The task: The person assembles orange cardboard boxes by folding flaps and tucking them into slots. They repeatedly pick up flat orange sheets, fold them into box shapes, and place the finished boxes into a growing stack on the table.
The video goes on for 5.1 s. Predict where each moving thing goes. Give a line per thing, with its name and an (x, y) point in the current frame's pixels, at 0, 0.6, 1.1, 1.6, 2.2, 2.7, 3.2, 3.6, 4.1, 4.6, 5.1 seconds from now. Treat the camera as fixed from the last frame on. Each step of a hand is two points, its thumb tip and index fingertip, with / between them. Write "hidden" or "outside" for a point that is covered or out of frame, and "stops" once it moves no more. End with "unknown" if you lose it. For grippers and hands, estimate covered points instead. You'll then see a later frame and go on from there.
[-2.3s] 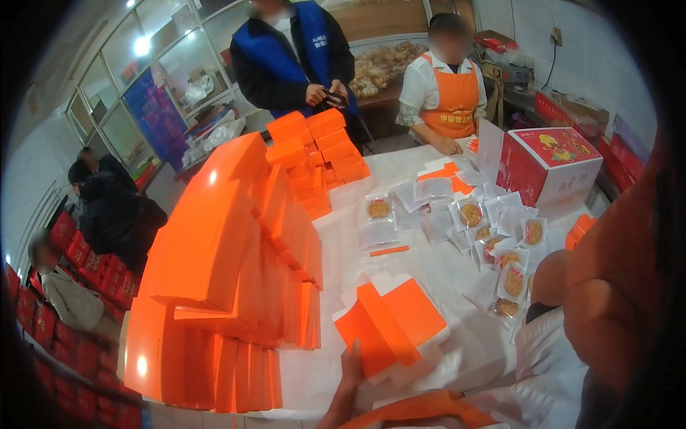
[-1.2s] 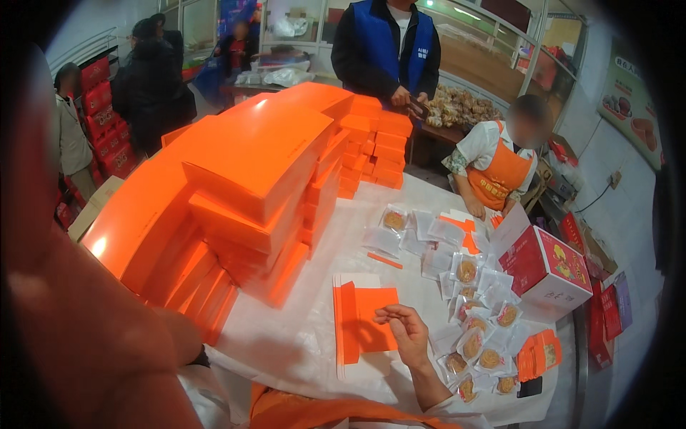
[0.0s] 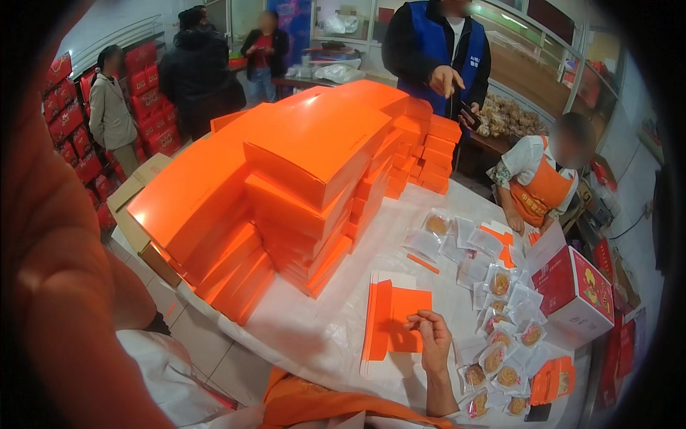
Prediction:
orange cardboard box: (398, 320) (398, 320) (398, 320) (401, 319) (397, 317) (395, 312) (394, 310) (395, 322) (370, 357) stops
right hand: (424, 322)/(419, 313) (425, 324)/(420, 316) (427, 324)/(421, 317) (402, 344)/(413, 327) (389, 346)/(403, 330) (384, 344)/(393, 328) (403, 344)/(414, 328) (408, 340)/(431, 315) (404, 337)/(398, 330) (403, 340)/(409, 336) (403, 336)/(405, 330)

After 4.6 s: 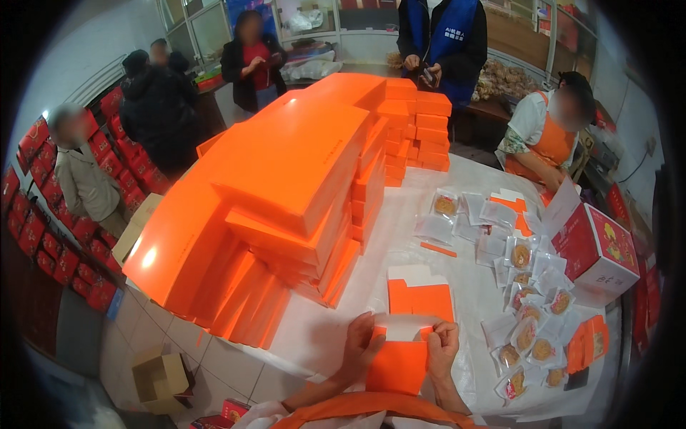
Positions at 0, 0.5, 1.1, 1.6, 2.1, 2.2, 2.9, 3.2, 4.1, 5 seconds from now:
orange cardboard box: (399, 363) (399, 361) (402, 361) (402, 359) (406, 356) (407, 356) (407, 358) (412, 337) (392, 325) (407, 324)
wrapped mooncake packet: (524, 334) (524, 334) (524, 334) (524, 334) (524, 334) (524, 334) (524, 334) (524, 334) (458, 328) hidden
left hand: (386, 337)/(382, 329) (389, 341)/(389, 332) (394, 346)/(393, 334) (388, 350)/(388, 333) (392, 341)/(395, 329) (392, 343)/(396, 330) (396, 347)/(400, 333) (389, 317)/(387, 287) (366, 317)/(362, 303) (372, 329)/(379, 320)
right hand: (429, 336)/(434, 332) (428, 334)/(429, 328) (428, 340)/(428, 327) (425, 344)/(427, 326) (430, 335)/(427, 331) (430, 334)/(427, 330) (429, 342)/(422, 341) (490, 326)/(507, 308) (468, 323)/(469, 313) (435, 335)/(444, 312)

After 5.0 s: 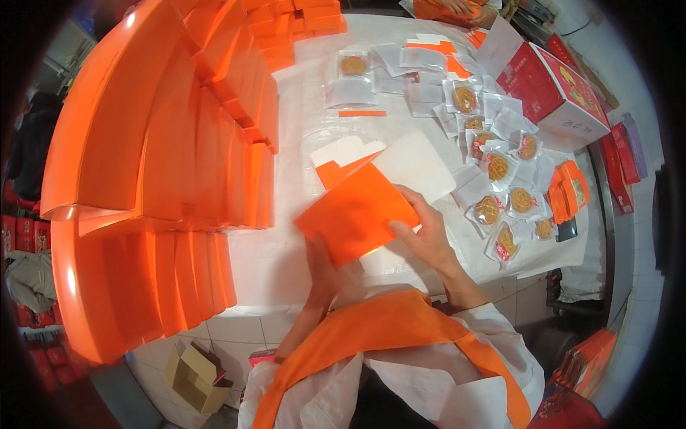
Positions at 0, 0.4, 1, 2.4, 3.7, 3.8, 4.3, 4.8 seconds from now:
orange cardboard box: (356, 214) (365, 272) (362, 272) (358, 271) (353, 269) (350, 267) (250, 271) (247, 271)
orange cardboard box: (345, 172) (345, 172) (345, 172) (345, 172) (345, 172) (345, 172) (345, 172) (367, 195)
left hand: (320, 235)/(325, 219) (315, 261)/(313, 234) (337, 230)/(339, 231) (337, 253)/(340, 244) (334, 260)/(331, 250) (329, 263)/(318, 244) (289, 307)/(277, 297) (344, 235)/(327, 216)
right hand: (394, 220)/(393, 189) (380, 252)/(363, 238) (381, 237)/(380, 238) (383, 237)/(380, 234) (385, 246)/(378, 241) (381, 236)/(374, 226) (275, 238)/(273, 233) (376, 215)/(384, 188)

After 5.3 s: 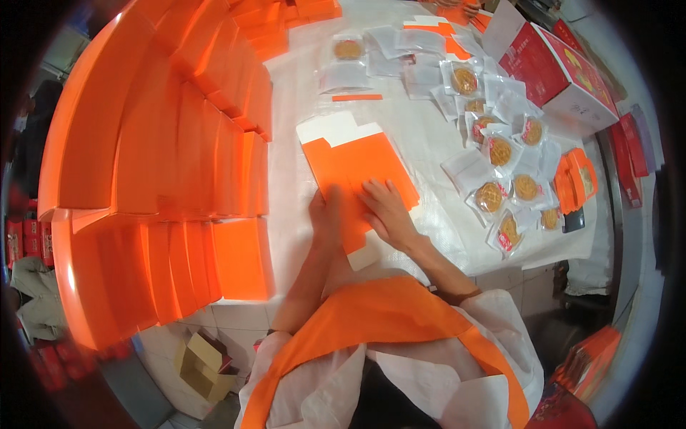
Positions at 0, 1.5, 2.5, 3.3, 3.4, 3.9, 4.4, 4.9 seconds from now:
orange cardboard box: (359, 184) (350, 243) (347, 256) (350, 253) (350, 253) (354, 249) stops
left hand: (333, 186)/(335, 185) (344, 259)/(312, 226) (313, 222)/(325, 221) (333, 229)/(324, 217) (333, 228)/(327, 218) (330, 233)/(335, 219) (321, 234)/(327, 213) (333, 235)/(326, 224)
right hand: (366, 216)/(365, 191) (379, 205)/(367, 181) (372, 205)/(374, 211) (365, 208)/(362, 201) (366, 210)/(364, 206) (372, 205)/(366, 207) (372, 203)/(364, 203) (367, 211)/(359, 212)

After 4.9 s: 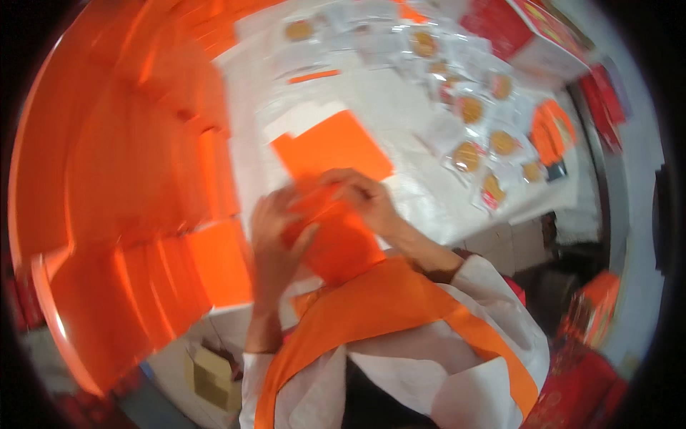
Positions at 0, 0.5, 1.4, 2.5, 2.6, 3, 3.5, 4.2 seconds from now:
orange cardboard box: (336, 236) (306, 193) (320, 194) (334, 247) (335, 246) (332, 228) (323, 223) (333, 226)
wrapped mooncake packet: (465, 157) (461, 157) (388, 161) hidden hidden hidden hidden hidden
left hand: (309, 223)/(299, 214) (258, 193)/(244, 182) (271, 203)/(268, 192) (285, 228)/(284, 206) (291, 218)/(295, 201) (295, 189)/(295, 199) (292, 212)/(289, 214) (302, 208)/(298, 199)
right hand: (340, 191)/(332, 194) (453, 171)/(465, 140) (380, 153)/(366, 141) (339, 212)/(317, 196) (338, 211)/(317, 198) (341, 178)/(338, 185) (350, 182)/(347, 174) (349, 179)/(344, 170)

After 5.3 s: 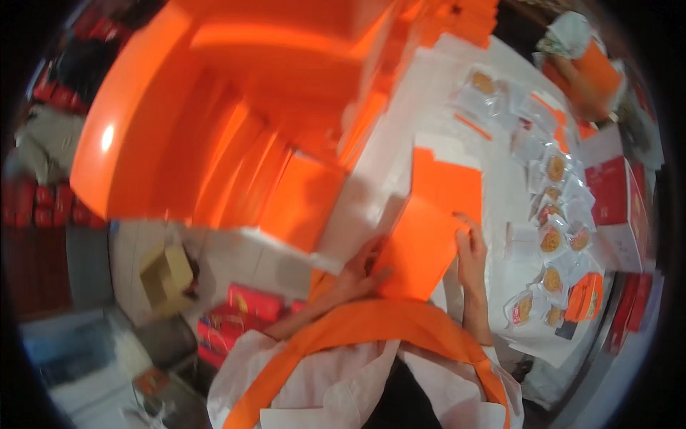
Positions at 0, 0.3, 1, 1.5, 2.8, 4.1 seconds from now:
orange cardboard box: (418, 249) (332, 228) (288, 197) stops
orange cardboard box: (449, 188) (449, 188) (449, 188) (452, 195) (444, 194) (428, 250)
left hand: (386, 265)/(383, 237) (291, 252)/(277, 236) (307, 262)/(284, 240) (424, 211)/(415, 188) (421, 202)/(417, 197) (400, 213)/(406, 199)
right hand: (455, 233)/(452, 220) (385, 206)/(381, 189) (415, 215)/(427, 189) (433, 224)/(448, 202) (420, 257)/(413, 242) (447, 219)/(445, 212)

